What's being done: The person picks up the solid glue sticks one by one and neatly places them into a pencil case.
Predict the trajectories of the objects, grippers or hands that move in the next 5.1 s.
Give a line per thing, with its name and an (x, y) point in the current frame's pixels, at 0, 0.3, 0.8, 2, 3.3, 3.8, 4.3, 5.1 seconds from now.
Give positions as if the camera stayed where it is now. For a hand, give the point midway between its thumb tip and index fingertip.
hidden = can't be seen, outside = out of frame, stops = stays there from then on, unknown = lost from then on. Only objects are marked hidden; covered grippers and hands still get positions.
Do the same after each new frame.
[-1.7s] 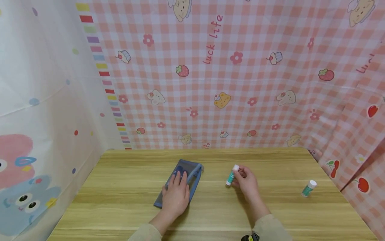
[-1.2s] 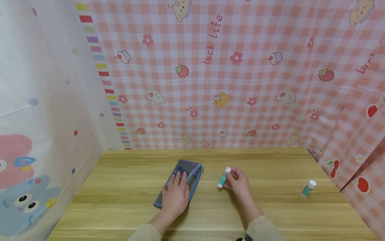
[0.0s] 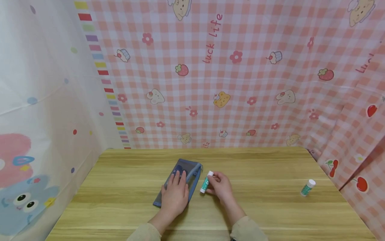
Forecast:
green and white glue stick: (206, 182) (202, 184) (197, 185) hidden hidden hidden hidden hidden
right hand: (207, 173) (203, 174) (198, 175) (198, 176) (222, 178) (241, 177) (258, 176) (282, 177)

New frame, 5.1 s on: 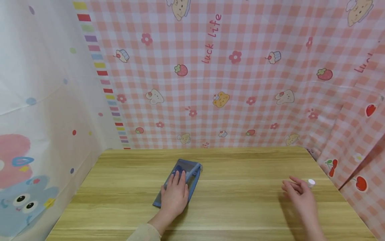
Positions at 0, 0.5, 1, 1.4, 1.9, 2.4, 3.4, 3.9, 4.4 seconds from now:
green and white glue stick: (310, 185) (310, 185) (310, 185) (310, 185) (308, 187) (308, 188) (295, 185) (280, 182) (265, 180)
right hand: (281, 177) (301, 175) (311, 176) (306, 178) (301, 178) (300, 181) (288, 177) (275, 174) (262, 173)

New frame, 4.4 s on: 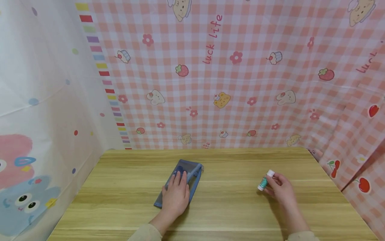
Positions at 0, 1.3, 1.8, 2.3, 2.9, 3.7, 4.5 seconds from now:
green and white glue stick: (266, 181) (231, 181) (221, 183) (213, 186) (204, 187) (197, 186) hidden
right hand: (263, 173) (229, 174) (220, 175) (212, 177) (204, 178) (197, 177) unknown

